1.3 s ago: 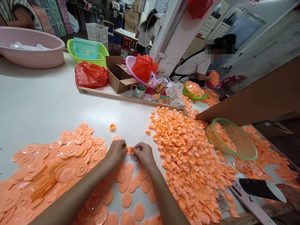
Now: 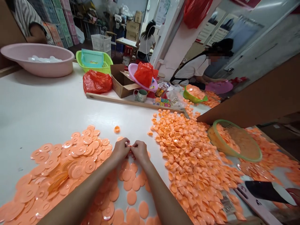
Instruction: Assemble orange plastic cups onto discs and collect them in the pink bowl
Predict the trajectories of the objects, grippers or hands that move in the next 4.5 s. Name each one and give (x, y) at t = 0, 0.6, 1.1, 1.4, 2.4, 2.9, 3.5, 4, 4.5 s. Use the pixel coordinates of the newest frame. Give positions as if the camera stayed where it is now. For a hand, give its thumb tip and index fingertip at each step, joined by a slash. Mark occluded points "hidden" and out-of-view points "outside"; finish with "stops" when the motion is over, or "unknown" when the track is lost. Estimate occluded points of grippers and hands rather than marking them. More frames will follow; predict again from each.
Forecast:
translucent pink bowl: (222, 88) (222, 88) (222, 88) (222, 88) (222, 88) (177, 100) (142, 112) (121, 111) (121, 111)
orange cup on disc: (117, 129) (117, 129) (117, 129) (117, 129) (117, 129) hidden hidden hidden (132, 156)
orange cup on disc: (130, 146) (134, 142) (134, 142) (134, 142) (134, 142) (134, 142) (134, 142) (135, 151) hidden
orange plastic cup: (150, 133) (145, 142) (141, 150) (136, 154) (135, 156) (135, 156) (135, 156) (137, 157) (142, 158)
left hand: (129, 147)/(131, 146) (116, 148)/(120, 150) (132, 154)/(132, 156) (133, 155)/(132, 159) (133, 153)/(133, 156) (122, 132)/(124, 131) (126, 150)/(132, 147) (130, 152)/(133, 151) (137, 156)/(139, 158)
right hand: (132, 148)/(133, 148) (149, 134)/(147, 133) (141, 151)/(140, 148) (137, 154)/(138, 152) (144, 140)/(147, 142) (176, 115)/(179, 115) (153, 125)/(154, 128) (136, 158)/(136, 156) (140, 158)/(139, 156)

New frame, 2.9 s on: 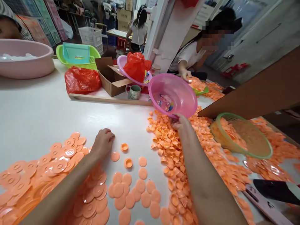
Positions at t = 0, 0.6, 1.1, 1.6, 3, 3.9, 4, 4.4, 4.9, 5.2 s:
translucent pink bowl: (172, 96) (130, 114) (106, 114) stops
orange cup on disc: hidden hidden hidden (122, 168) (102, 117) stops
orange cup on disc: (125, 148) (125, 148) (125, 163) hidden hidden hidden hidden hidden hidden hidden
orange plastic cup: (128, 163) (128, 163) (130, 165) (134, 169) hidden hidden hidden hidden hidden hidden
left hand: (112, 137)/(115, 136) (116, 159)/(123, 154) (121, 160)/(125, 159) (124, 173)/(129, 172) (75, 133)/(64, 124) (87, 198)/(92, 174) (82, 204)/(87, 179) (60, 210)/(62, 183) (98, 198)/(99, 172) (101, 192)/(102, 167)
right hand: (174, 112)/(176, 112) (146, 128)/(148, 131) (128, 167)/(128, 165) (129, 173)/(128, 170) (128, 144)/(125, 139) (139, 221)/(135, 208) outside/(131, 215) outside/(110, 219) (108, 209)/(108, 185) (138, 180)/(136, 171)

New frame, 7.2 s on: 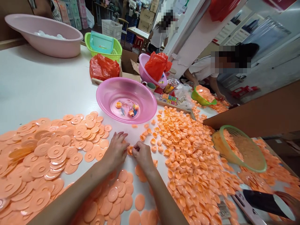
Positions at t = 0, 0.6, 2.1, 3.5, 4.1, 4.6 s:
orange plastic cup: (131, 150) (131, 148) (128, 109) (121, 95) stops
orange plastic cup: hidden hidden (143, 138) (129, 144) (125, 105) (125, 95)
left hand: (127, 147)/(131, 147) (130, 148)/(130, 148) (133, 112)/(130, 104) (127, 144)/(127, 146) (124, 109)/(124, 107) (128, 154)/(129, 153)
right hand: (135, 148)/(134, 151) (133, 148)/(132, 151) (144, 139)/(144, 136) (132, 145)/(130, 146) (132, 133)/(133, 131) (140, 145)/(137, 147)

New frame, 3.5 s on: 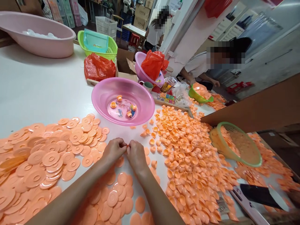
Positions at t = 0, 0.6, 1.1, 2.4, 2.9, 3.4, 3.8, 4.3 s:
orange plastic cup: (127, 146) (123, 108) (122, 98) (122, 98) (122, 98) hidden hidden hidden
orange plastic cup: hidden hidden (138, 153) (130, 152) (131, 140) hidden hidden hidden
orange plastic cup: hidden hidden hidden hidden hidden (143, 139) (135, 154) (129, 153)
left hand: (125, 147)/(126, 148) (121, 112)/(121, 110) (127, 157)/(128, 156) (127, 153)/(127, 155) (127, 138)/(127, 142) unknown
right hand: (131, 147)/(128, 148) (130, 135)/(131, 133) (139, 148)/(136, 150) (131, 153)/(129, 155) (142, 124)/(142, 124) (139, 141)/(141, 137) (129, 156)/(133, 151) (131, 151)/(131, 152)

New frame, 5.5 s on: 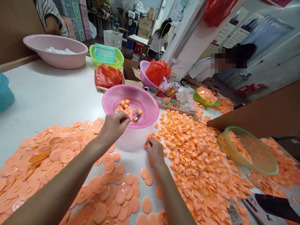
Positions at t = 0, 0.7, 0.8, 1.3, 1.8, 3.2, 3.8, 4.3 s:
orange plastic cup: (146, 144) (140, 165) (139, 164) (131, 162) (130, 162) hidden hidden hidden
orange plastic cup: hidden hidden hidden hidden hidden (148, 150) (140, 158) (132, 156)
left hand: (130, 119)/(130, 119) (119, 163)/(123, 162) (123, 158)/(126, 156) (129, 163)/(131, 158) (127, 163)/(127, 167) (112, 166)/(116, 167) (120, 155)/(123, 156) (128, 155)/(130, 159)
right hand: (147, 142)/(146, 142) (142, 163)/(141, 164) (141, 162)/(140, 164) (134, 160)/(135, 162) (134, 161)/(135, 164) (147, 148)/(146, 147) (142, 156)/(141, 157) (136, 155)/(135, 157)

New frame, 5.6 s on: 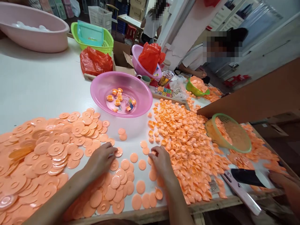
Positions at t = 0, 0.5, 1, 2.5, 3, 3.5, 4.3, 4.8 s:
orange plastic cup: (153, 153) (121, 150) (118, 150) hidden hidden hidden hidden hidden
orange plastic cup: hidden hidden hidden (134, 142) (121, 146) (121, 150) hidden hidden
left hand: (113, 155)/(118, 153) (115, 153)/(118, 150) (114, 151)/(117, 152) (116, 152)/(119, 151) (118, 149)/(121, 150) (118, 147)/(119, 150) (118, 152)/(120, 150) (118, 148)/(121, 148)
right hand: (153, 152)/(152, 150) (122, 150)/(122, 149) (121, 148)/(121, 151) (136, 139)/(135, 141) (123, 148)/(123, 150) (129, 143)/(127, 145) (129, 147)/(130, 149) (127, 151)/(121, 155)

